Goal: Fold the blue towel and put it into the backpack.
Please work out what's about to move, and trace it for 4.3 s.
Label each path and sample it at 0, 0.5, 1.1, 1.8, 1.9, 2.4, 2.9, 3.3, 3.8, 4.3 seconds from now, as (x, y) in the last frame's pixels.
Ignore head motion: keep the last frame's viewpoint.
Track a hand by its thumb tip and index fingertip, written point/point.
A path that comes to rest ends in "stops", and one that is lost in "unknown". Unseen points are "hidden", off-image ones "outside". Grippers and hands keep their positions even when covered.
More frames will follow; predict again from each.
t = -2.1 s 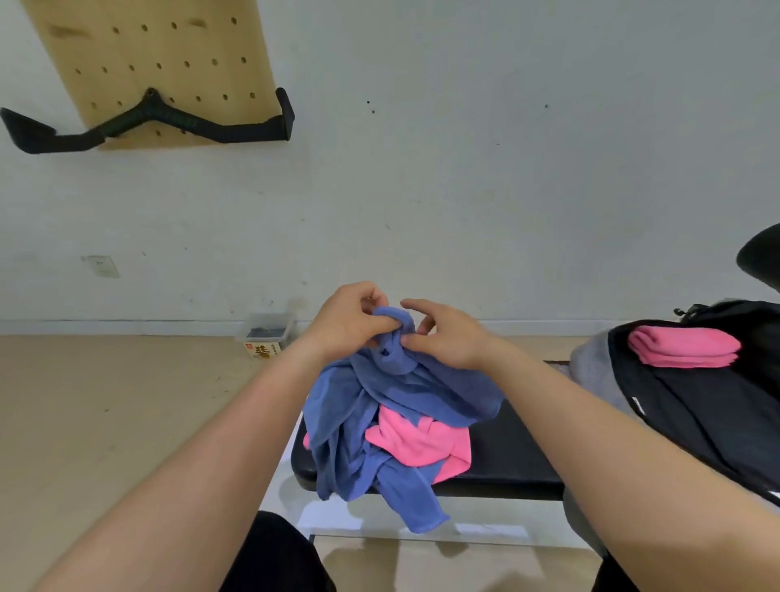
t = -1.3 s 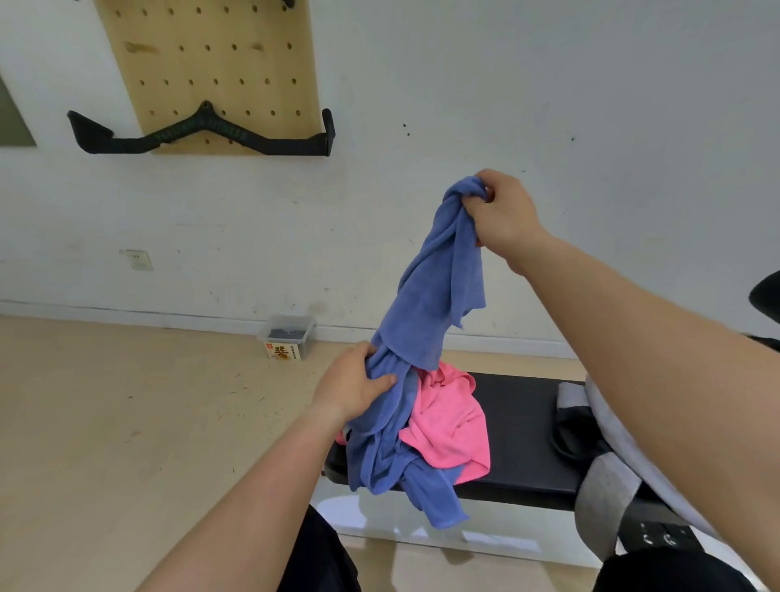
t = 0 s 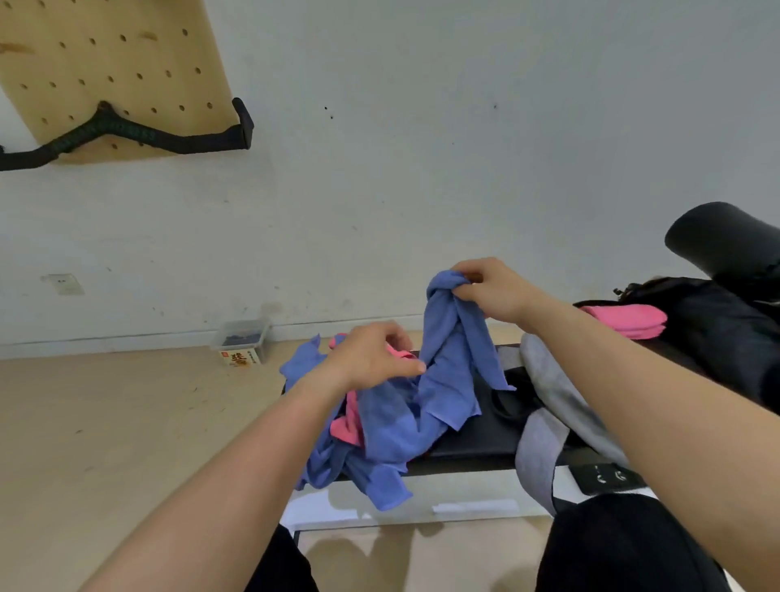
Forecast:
blue YOGA towel: (441, 378) (457, 366) (458, 359) (480, 305) (484, 290) (458, 273) (444, 322) (446, 359) (424, 374) (427, 390)
left hand: (422, 367)/(409, 351) (459, 328)/(438, 325) (442, 302)/(435, 305) (436, 224)/(432, 241) (435, 240)/(431, 259) (377, 224)/(359, 254) (354, 257)/(363, 259) (414, 300)/(418, 303) (378, 353)/(376, 340) (410, 372)/(406, 373)
right hand: (464, 291)/(451, 296) (487, 291)/(483, 289) (479, 310)/(482, 310) (526, 165)/(513, 181) (534, 148)/(522, 162) (563, 166)/(555, 185) (510, 209)/(502, 222) (425, 301)/(432, 307) (462, 355)/(474, 370) (433, 391)/(425, 379)

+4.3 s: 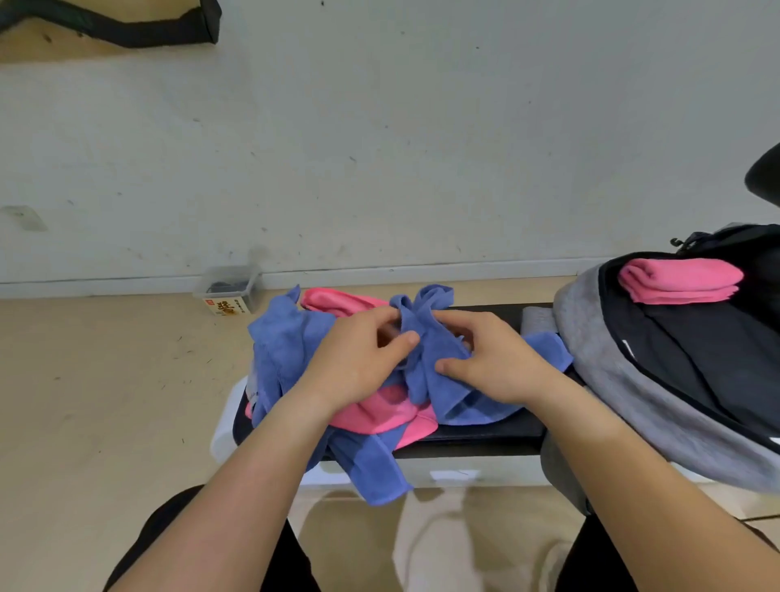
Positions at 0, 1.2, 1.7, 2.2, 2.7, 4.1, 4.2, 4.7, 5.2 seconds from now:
blue YOGA towel: (436, 360) (461, 374) (458, 377) (463, 369) (497, 314) (493, 288) (496, 290) (488, 282) (474, 196)
left hand: (414, 337)/(409, 337) (434, 345)/(431, 336) (439, 345)/(428, 343) (438, 338)/(442, 333) (456, 238)/(449, 263) (291, 287)/(321, 279) (302, 280)/(335, 277) (333, 243)/(331, 249) (290, 64)/(304, 78)
right hand: (443, 361)/(433, 345) (447, 349)/(454, 329) (448, 355)/(448, 344) (459, 336)/(463, 337) (502, 164)/(483, 163) (643, 92)/(620, 104) (650, 90)/(630, 95) (650, 130)/(634, 132) (713, 25)/(693, 33)

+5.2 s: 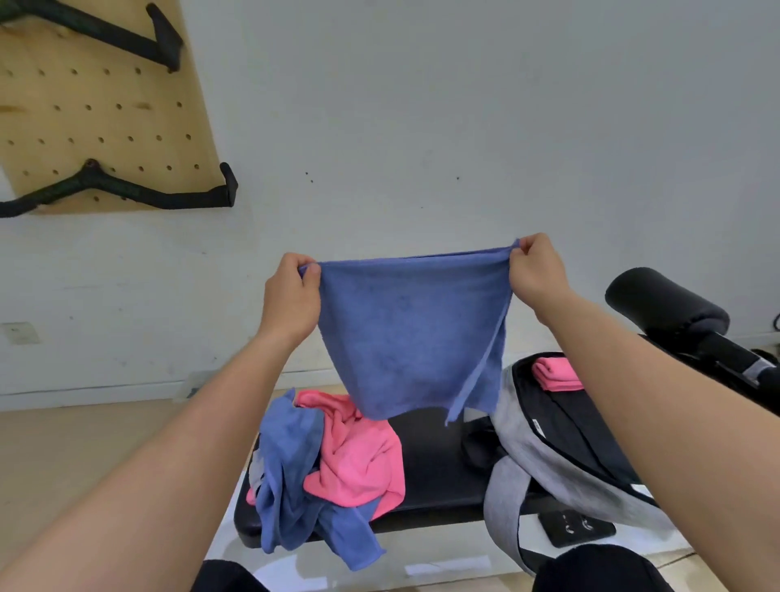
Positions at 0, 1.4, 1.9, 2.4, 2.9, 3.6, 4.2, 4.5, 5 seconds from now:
blue YOGA towel: (414, 330) (423, 400) (426, 427) (410, 426) stops
left hand: (310, 265)/(316, 269) (348, 351)/(350, 352) (383, 454)/(370, 452) (474, 426)/(472, 414) (466, 420)/(467, 421) (461, 418)/(462, 419) (473, 404)/(467, 401) (476, 400)/(473, 397) (475, 404)/(482, 399)
right hand: (521, 248)/(517, 248) (501, 337)/(492, 345) (493, 429)/(488, 412) (470, 410)/(476, 384) (499, 458)/(490, 441) (491, 458)/(488, 446) (492, 414)/(489, 417) (488, 408)/(482, 408) (483, 408)/(483, 408)

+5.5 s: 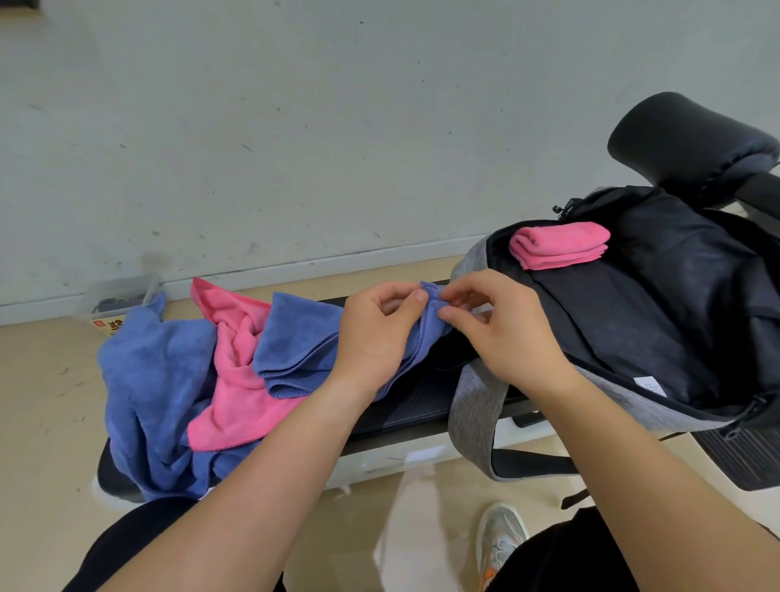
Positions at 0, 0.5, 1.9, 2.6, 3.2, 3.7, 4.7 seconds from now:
blue YOGA towel: (327, 339) (329, 338) (375, 345) (435, 190) (387, 276) (380, 356) (381, 363)
left hand: (420, 292)/(428, 288) (430, 292)/(440, 288) (399, 297)/(409, 299) outside (330, 172)/(320, 142) (314, 212)/(315, 206) (330, 367)/(334, 358)
right hand: (443, 308)/(441, 299) (453, 316)/(459, 313) (477, 350)/(466, 290) (465, 43)/(462, 37) (454, 134)/(446, 136) (414, 188)/(420, 199) (440, 347)/(425, 342)

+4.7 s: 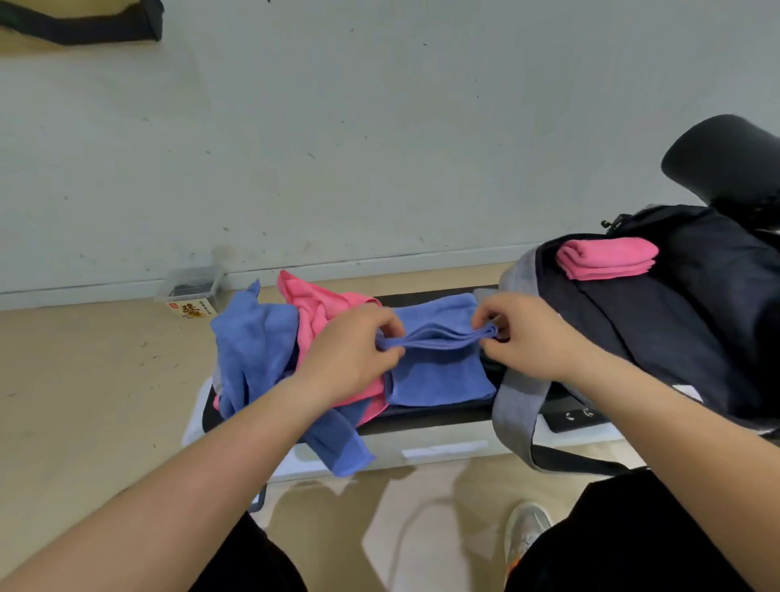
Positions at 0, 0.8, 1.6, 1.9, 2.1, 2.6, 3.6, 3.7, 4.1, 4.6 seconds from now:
blue YOGA towel: (439, 350) (445, 360) (439, 358) (436, 354) (434, 341) (426, 338) (435, 369) (440, 371) (436, 373) (438, 366)
left hand: (395, 350)/(399, 343) (433, 331)/(428, 332) (410, 320)/(396, 316) (403, 314)/(390, 308) (407, 298)/(388, 285) (406, 321)/(392, 297) (404, 370)/(402, 353) (410, 382)/(405, 365) (416, 358)/(405, 371) (421, 345)/(409, 323)
right hand: (491, 341)/(478, 335) (469, 358)/(481, 341) (458, 344)/(451, 312) (459, 349)/(466, 329) (457, 315)/(454, 303) (461, 330)/(454, 297) (472, 364)/(466, 342) (476, 369)/(472, 352) (442, 363)/(466, 352) (446, 360)/(440, 326)

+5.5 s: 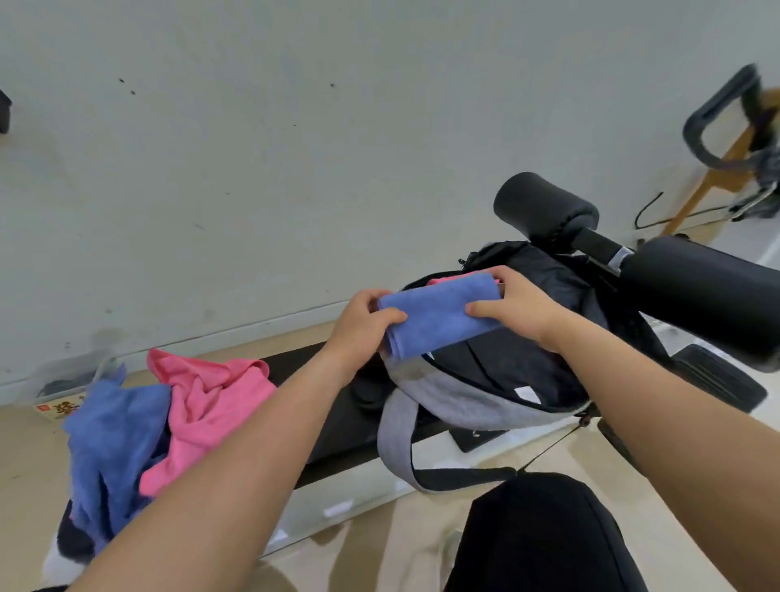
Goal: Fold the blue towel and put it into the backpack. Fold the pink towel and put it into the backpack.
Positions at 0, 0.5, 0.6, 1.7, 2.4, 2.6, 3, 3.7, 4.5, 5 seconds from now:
blue YOGA towel: (441, 314) (477, 323) (478, 323) (481, 311) (495, 302) (502, 297) (491, 304) stops
loose pink towel: (205, 409) (205, 409) (205, 409) (205, 409) (205, 409) (205, 409) (205, 409) (237, 428) (172, 337) (265, 417)
crumpled blue towel: (116, 452) (116, 452) (116, 452) (116, 452) (116, 452) (116, 452) (116, 452) (165, 498) (139, 500) (151, 494)
left hand: (409, 316)/(398, 300) (462, 318)/(448, 304) (464, 315)/(450, 302) (386, 335)/(395, 317) (385, 322)/(394, 310) (394, 316)/(398, 301) (255, 355)/(258, 338) (165, 418)/(166, 392) (159, 289)/(146, 269) (147, 432)/(150, 401)
right hand: (465, 310)/(471, 283) (502, 313)/(514, 303) (503, 313)/(515, 303) (490, 323)/(471, 304) (444, 314)/(442, 286) (435, 309)/(438, 278) (301, 329)/(301, 290) (210, 374)/(213, 366) (173, 195)/(165, 205) (222, 350)/(220, 356)

